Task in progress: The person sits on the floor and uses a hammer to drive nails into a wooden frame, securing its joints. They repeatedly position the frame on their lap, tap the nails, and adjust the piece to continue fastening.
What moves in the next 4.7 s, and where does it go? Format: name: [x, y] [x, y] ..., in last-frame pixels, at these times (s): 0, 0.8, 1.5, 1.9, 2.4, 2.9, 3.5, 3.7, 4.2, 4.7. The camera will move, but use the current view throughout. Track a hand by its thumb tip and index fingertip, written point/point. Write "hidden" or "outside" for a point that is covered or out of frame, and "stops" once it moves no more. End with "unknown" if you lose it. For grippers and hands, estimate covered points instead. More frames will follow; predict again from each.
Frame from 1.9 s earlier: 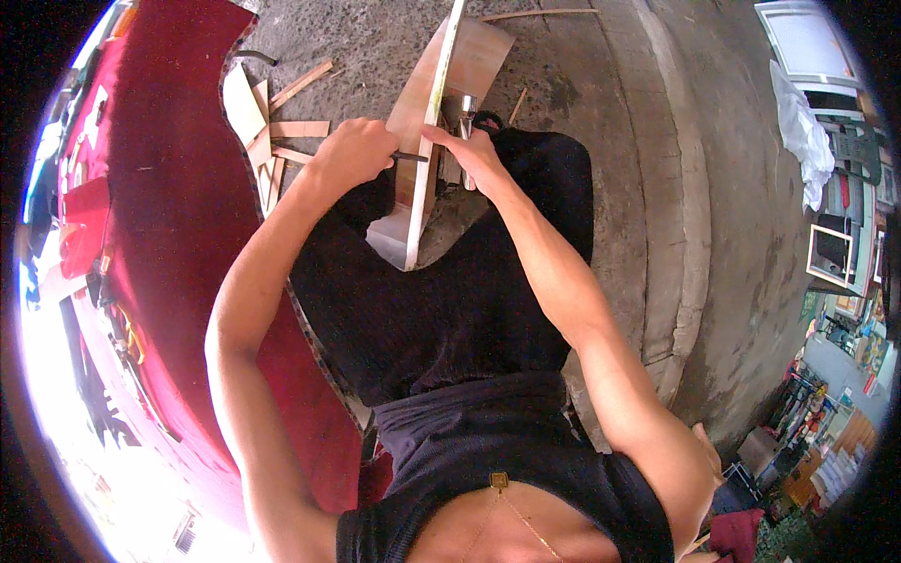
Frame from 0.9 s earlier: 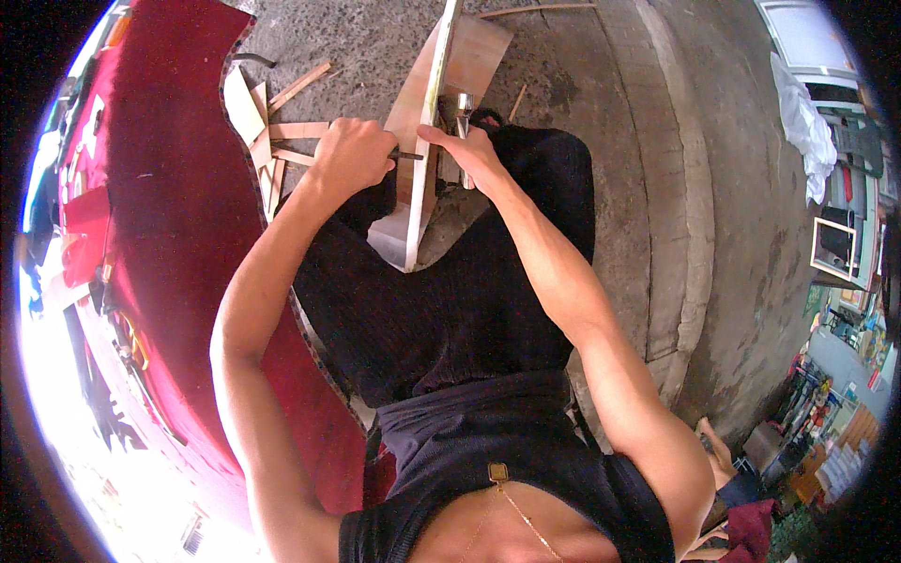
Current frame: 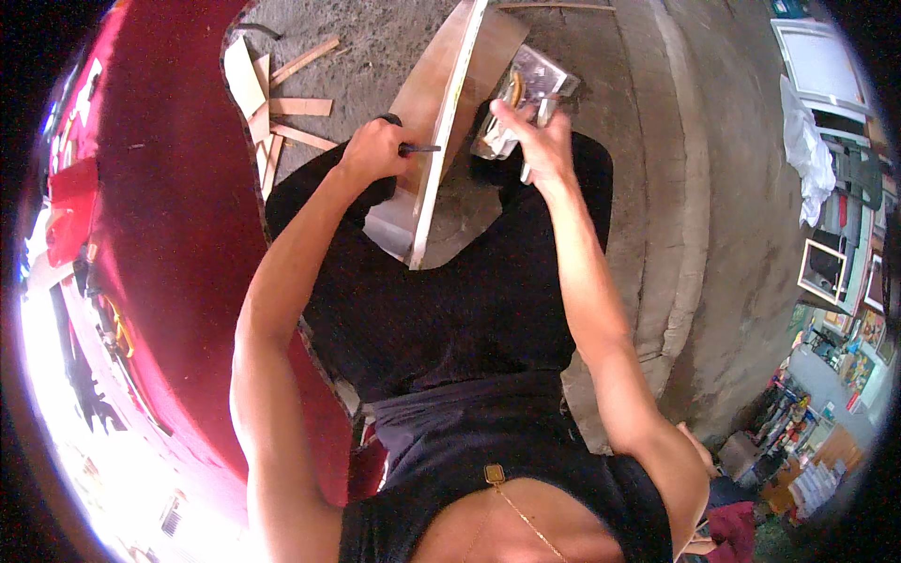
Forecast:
wooden frame panel: [442, 120] [445, 131] [446, 127] [446, 130] [450, 102] [447, 101] [439, 111] [443, 113] [443, 121] [442, 129]
metal staple gun: [529, 99] [492, 147] [492, 153] [493, 154] [489, 144] [489, 143] [497, 111] [497, 116] [488, 113] [485, 114]
black pliers: [418, 148] [437, 148] [444, 147] [445, 148] [452, 142] [450, 141] [432, 146] [422, 148] [413, 151] [408, 154]
left hand: [409, 155]/[407, 145] [426, 162]/[426, 153] [432, 162]/[429, 150] [433, 164]/[432, 150] [440, 158]/[439, 150] [440, 157]/[435, 149] [427, 160]/[423, 148] [423, 160]/[414, 150] [414, 162]/[409, 148] [402, 165]/[394, 153]
right hand: [495, 108]/[506, 103] [503, 173]/[520, 161] [499, 176]/[518, 165] [499, 178]/[515, 163] [490, 178]/[506, 158] [493, 174]/[524, 158] [452, 145]/[477, 116] [449, 147]/[475, 117] [443, 148]/[467, 119] [439, 147]/[466, 119]

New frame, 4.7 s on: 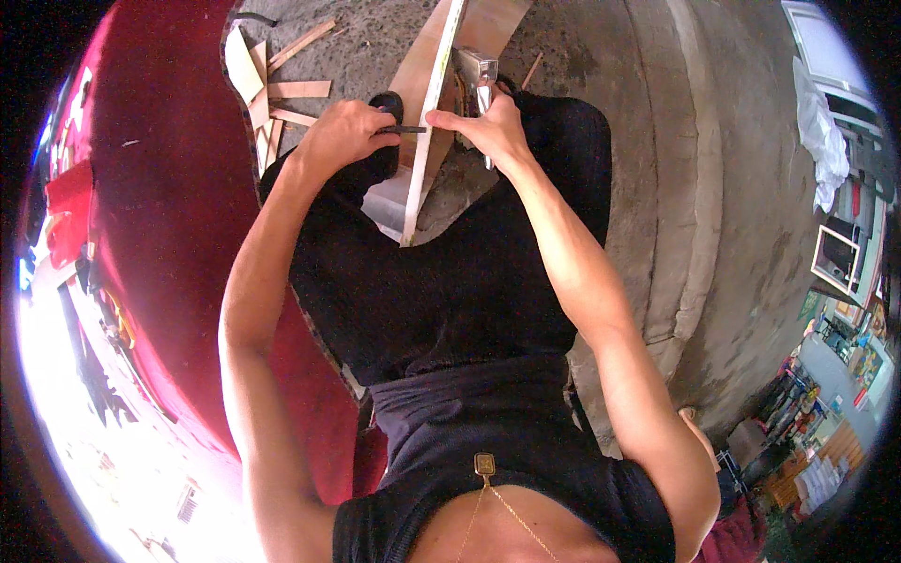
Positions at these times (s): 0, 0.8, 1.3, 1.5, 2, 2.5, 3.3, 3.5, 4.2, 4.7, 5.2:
wooden frame panel: [434, 101] [433, 102] [431, 105] [432, 104] [433, 105] [436, 112] [432, 110] [437, 108] [436, 107] [435, 82] [447, 56]
metal staple gun: [479, 84] [476, 84] [477, 85] [477, 85] [483, 85] [489, 89] [476, 139] [475, 138] [472, 138] [472, 130] [487, 110]
black pliers: [400, 129] [405, 129] [401, 129] [401, 130] [405, 133] [419, 134] [429, 132] [433, 130] [434, 130] [433, 127] [446, 124]
left hand: [394, 141]/[386, 129] [381, 134]/[371, 125] [387, 132]/[384, 123] [391, 135]/[387, 123] [407, 139]/[402, 128] [419, 145]/[415, 131] [428, 142]/[414, 132] [426, 141]/[423, 131] [428, 141]/[423, 131] [430, 140]/[428, 127] [443, 141]/[434, 131]
right hand: [430, 120]/[461, 90] [427, 124]/[462, 95] [430, 122]/[463, 98] [430, 124]/[460, 99] [433, 119]/[465, 97] [481, 123]/[509, 119] [484, 159]/[507, 147] [485, 157]/[507, 145] [478, 158]/[506, 142] [479, 155]/[506, 141] [471, 119]/[501, 128]

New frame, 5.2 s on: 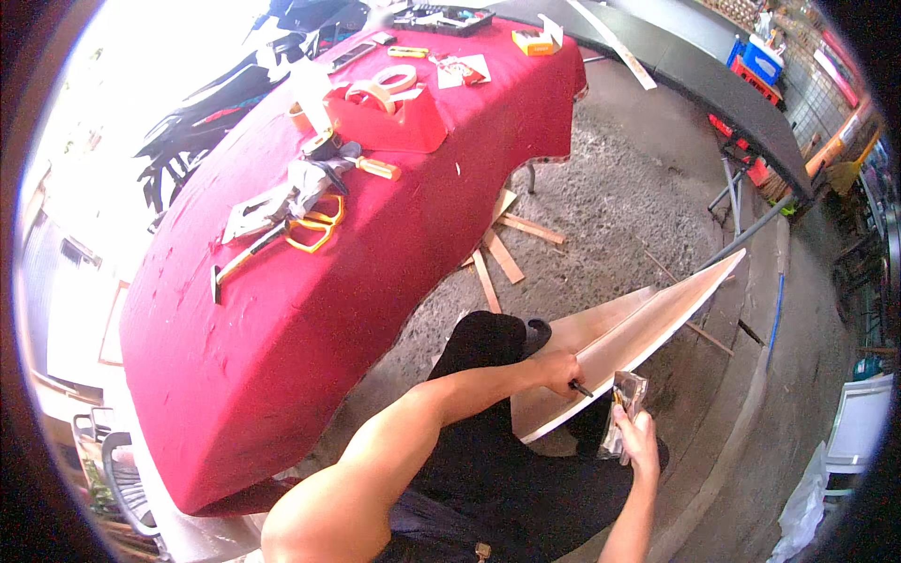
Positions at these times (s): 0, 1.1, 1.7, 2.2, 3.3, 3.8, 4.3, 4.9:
wooden frame panel: [619, 352] [628, 359] [625, 360] [626, 358] [623, 361] [618, 370] [616, 375] [613, 375]
black pliers: [580, 388] [571, 383] [569, 387] [569, 386] [562, 381] [564, 382] [570, 385] [569, 387]
left hand: [569, 397]/[570, 386] [568, 396]/[567, 379] [563, 400]/[561, 384] [557, 396]/[561, 383] [552, 390]/[566, 383] [556, 388]/[568, 382] [561, 381]/[569, 376] [563, 382]/[563, 374]
right hand: [615, 407]/[618, 422] [592, 393]/[622, 385] [597, 389]/[619, 390] [596, 388]/[614, 386] [594, 387]/[605, 385] stops

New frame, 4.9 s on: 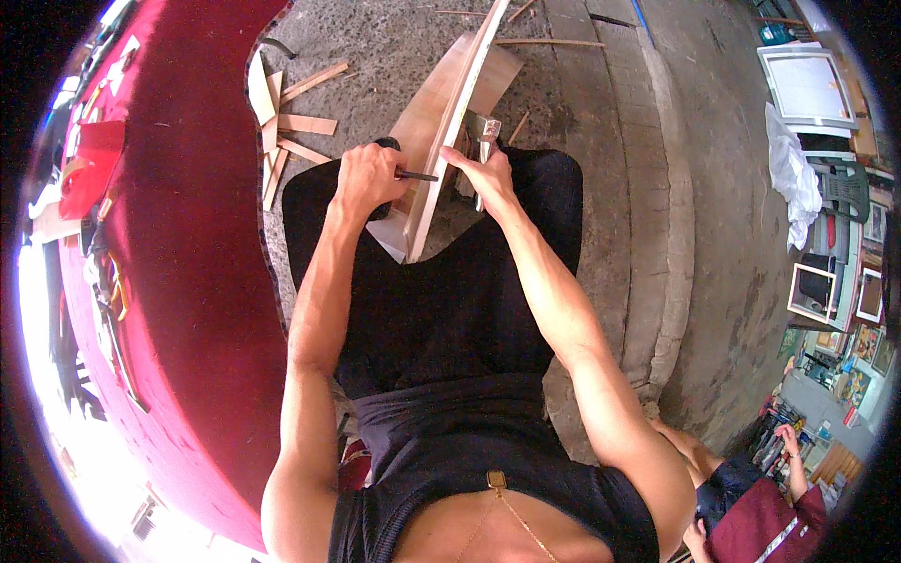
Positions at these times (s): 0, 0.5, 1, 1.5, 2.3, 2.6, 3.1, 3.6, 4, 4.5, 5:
wooden frame panel: [450, 131] [452, 130] [450, 130] [449, 131] [450, 135] [449, 136] [449, 137] [447, 138] [442, 144] stops
metal staple gun: [484, 141] [484, 140] [484, 140] [482, 139] [482, 141] [481, 140] [479, 140] [481, 141] [515, 120] [473, 187] [476, 186]
black pliers: [415, 176] [417, 173] [416, 176] [415, 176] [418, 173] [419, 174] [415, 173] [413, 177] [418, 179] [428, 179] [433, 177]
left hand: [405, 177]/[398, 170] [407, 173]/[398, 166] [414, 183]/[405, 173] [419, 185]/[412, 174] [392, 171]/[394, 162] [389, 171]/[390, 166] [390, 174]/[393, 165] [403, 184]/[402, 176] [412, 192]/[412, 180] [419, 192]/[417, 183] [423, 192]/[419, 183]
right hand: [445, 153]/[461, 148] [446, 153]/[461, 150] [444, 155]/[459, 147] [445, 150]/[455, 149] [440, 153]/[459, 148] [440, 156]/[457, 152] [440, 156]/[455, 154] [441, 157]/[458, 151] [493, 127]/[500, 132] [484, 209]/[499, 197] [481, 207]/[496, 196]

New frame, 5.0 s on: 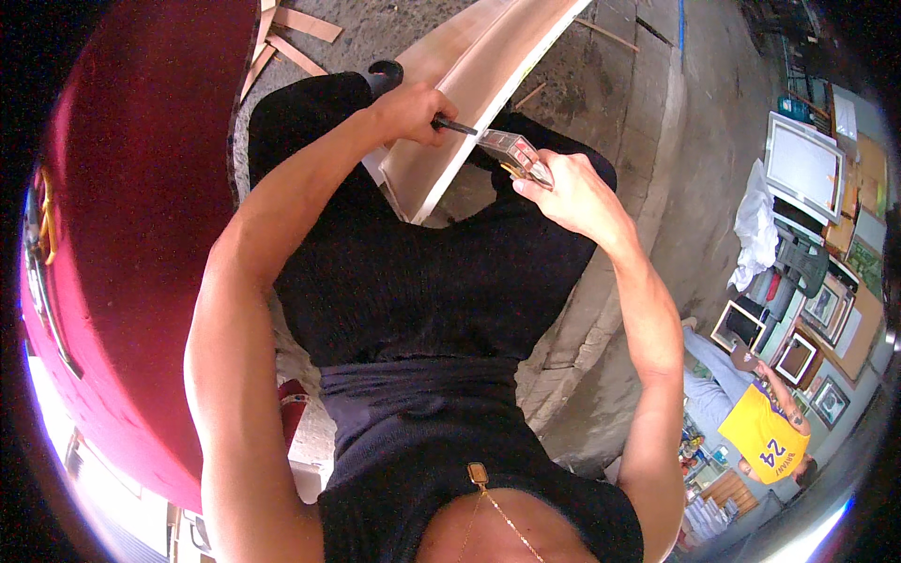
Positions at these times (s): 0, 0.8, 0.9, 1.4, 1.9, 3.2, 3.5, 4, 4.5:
metal staple gun: [517, 158] [515, 158] [515, 157] [513, 157] [512, 150] [532, 117] [523, 112] stops
black pliers: [455, 125] [457, 127] [457, 126] [457, 127] [454, 125] [437, 118] [432, 122] [435, 126] [449, 131]
left hand: [438, 138]/[436, 126] [437, 138]/[441, 124] [436, 138]/[441, 125] [435, 141]/[442, 125] [437, 137]/[440, 124] [436, 133]/[424, 118] [423, 136]/[412, 121] [417, 134]/[408, 113] [425, 115]/[420, 111]
right hand: [520, 183]/[531, 174] [517, 185]/[532, 171] [517, 185]/[533, 171] [513, 184]/[531, 171] [509, 176]/[530, 176] [477, 130]/[512, 109] [469, 130]/[505, 109] stops

